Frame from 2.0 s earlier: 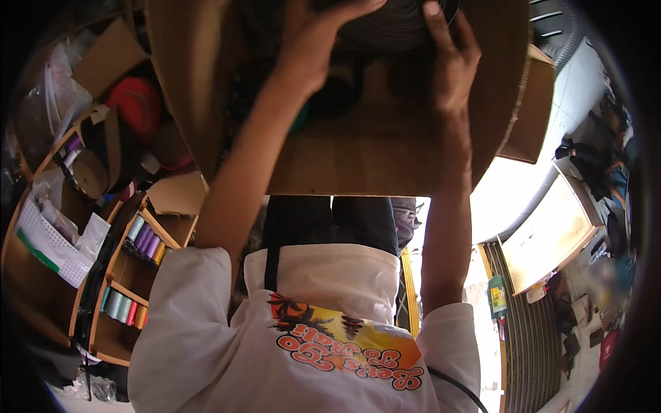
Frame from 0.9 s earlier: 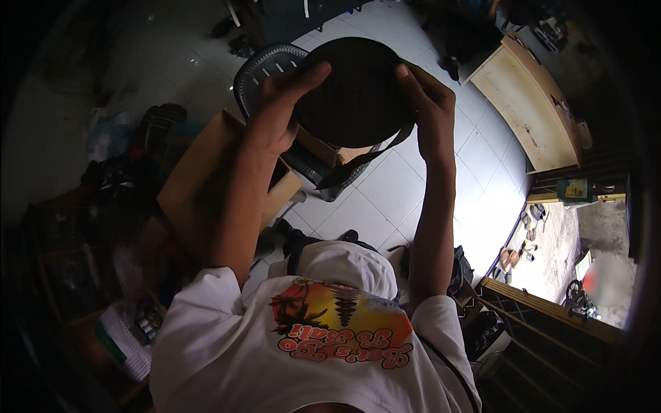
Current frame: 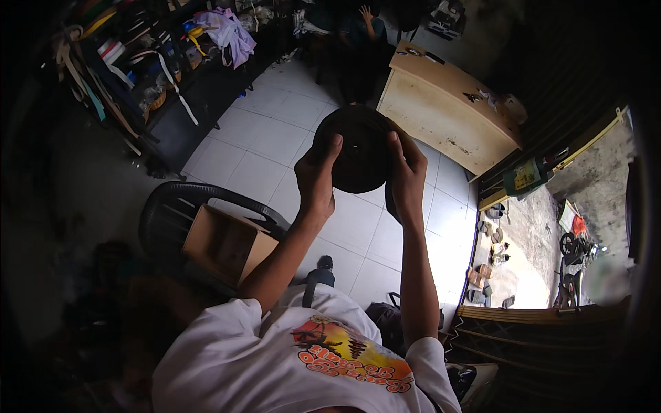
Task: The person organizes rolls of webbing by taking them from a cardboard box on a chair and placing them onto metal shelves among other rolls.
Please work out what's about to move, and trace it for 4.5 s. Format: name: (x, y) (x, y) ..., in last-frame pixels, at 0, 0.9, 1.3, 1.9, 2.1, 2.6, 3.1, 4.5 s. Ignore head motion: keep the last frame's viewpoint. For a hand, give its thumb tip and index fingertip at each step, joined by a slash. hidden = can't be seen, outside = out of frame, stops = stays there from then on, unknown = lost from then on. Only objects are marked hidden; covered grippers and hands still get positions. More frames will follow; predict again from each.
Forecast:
dark brown webbing roll: (355, 148) (337, 12) outside outside outside outside outside outside
left hand: (337, 138)/(334, 139) (329, 6)/(326, 13) outside outside outside outside outside outside
right hand: (389, 133)/(384, 120) (350, 2)/(345, 4) outside outside outside outside outside outside

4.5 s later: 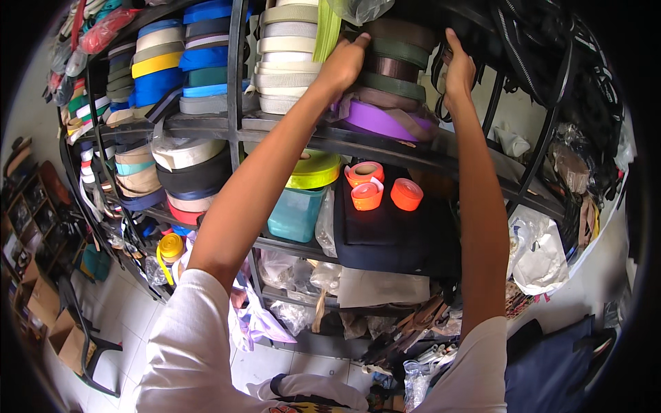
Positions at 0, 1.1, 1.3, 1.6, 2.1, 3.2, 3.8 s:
left hand: (368, 32)/(356, 44) (35, 278)/(40, 274) (29, 319)/(31, 316) unknown
right hand: (445, 33)/(447, 45) (41, 273)/(42, 267) (31, 314)/(32, 310) unknown

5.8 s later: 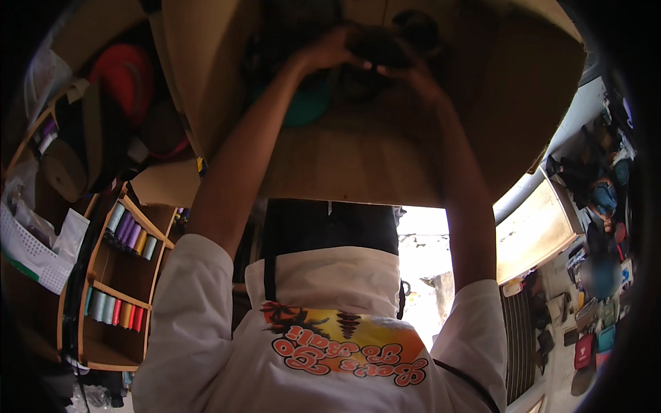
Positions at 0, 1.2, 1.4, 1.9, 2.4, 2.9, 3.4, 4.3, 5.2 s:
black webbing roll: (378, 47) (563, 307) (535, 364) (482, 358) (503, 332) (531, 321) (565, 300) (624, 248) hidden
left hand: (373, 67)/(368, 35) (552, 277)/(598, 200) (543, 353)/(573, 316) (487, 358)/(503, 341) (508, 330)/(511, 317) (542, 319)/(540, 306) (573, 298)/(572, 287) unknown
right hand: (378, 67)/(389, 44) (581, 309)/(604, 253) (561, 350)/(579, 308) (499, 356)/(505, 341) (501, 336)/(506, 328) (529, 325)/(528, 318) (568, 302)/(568, 294) (628, 250)/(628, 244) unknown

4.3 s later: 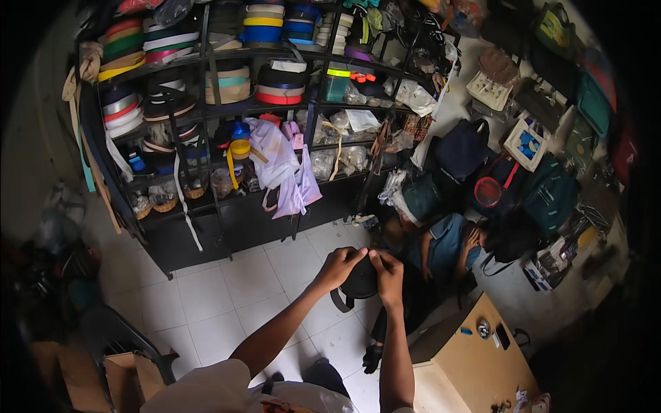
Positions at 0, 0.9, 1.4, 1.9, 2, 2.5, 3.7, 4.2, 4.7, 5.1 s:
black webbing roll: (359, 276) (378, 106) (394, 78) (389, 49) (389, 47) (387, 38) (363, 23) (372, 27) hidden hidden
left hand: (365, 250)/(358, 261) (369, 101)/(367, 106) (389, 70)/(386, 75) (384, 40)/(378, 42) (382, 38)/(377, 40) (387, 37)/(378, 34) (366, 23)/(356, 18) (369, 35)/(360, 32) (310, 115)/(302, 115) (265, 295)/(253, 302)
right hand: (376, 251)/(372, 251) (390, 108)/(388, 110) (405, 76)/(402, 76) (396, 48)/(392, 44) (395, 46)/(390, 42) (390, 37)/(387, 35) (365, 22)/(362, 22) (380, 33)/(377, 31) (314, 113)/(309, 112) (259, 260)/(248, 264)

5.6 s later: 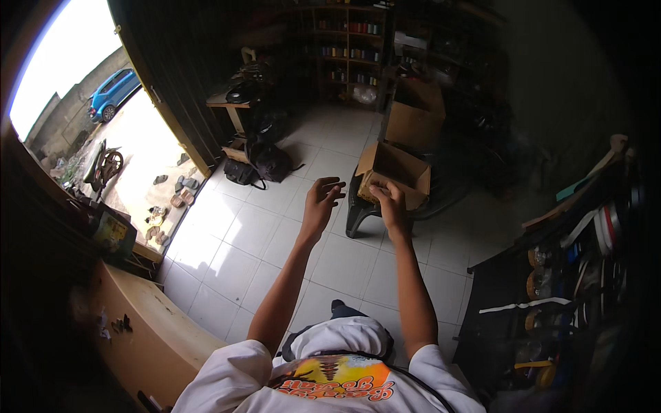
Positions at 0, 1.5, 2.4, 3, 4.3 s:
beige webbing roll: hidden hidden (402, 118) (402, 118) (419, 104)
left hand: (336, 186)/(337, 180) (356, 59)/(359, 62) (416, 89)/(416, 93) (414, 112)/(412, 114) (421, 105)/(420, 111)
right hand: (370, 187)/(370, 183) (369, 74)/(371, 76) (416, 115)/(418, 119) (398, 129)/(396, 137) (419, 106)/(418, 114)

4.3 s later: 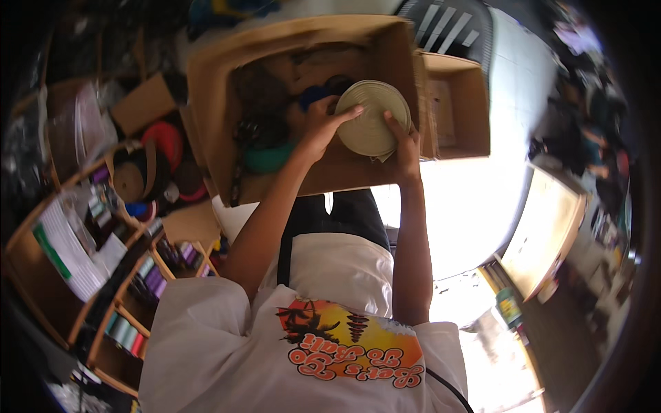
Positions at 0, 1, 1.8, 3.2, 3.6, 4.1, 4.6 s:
beige webbing roll: (372, 118) (565, 250) (619, 202) hidden hidden hidden hidden
left hand: (362, 110)/(356, 104) (570, 243)/(571, 229) (620, 196)/(624, 187) unknown
right hand: (389, 116)/(388, 109) (568, 253)/(566, 245) (618, 202)/(618, 199) unknown

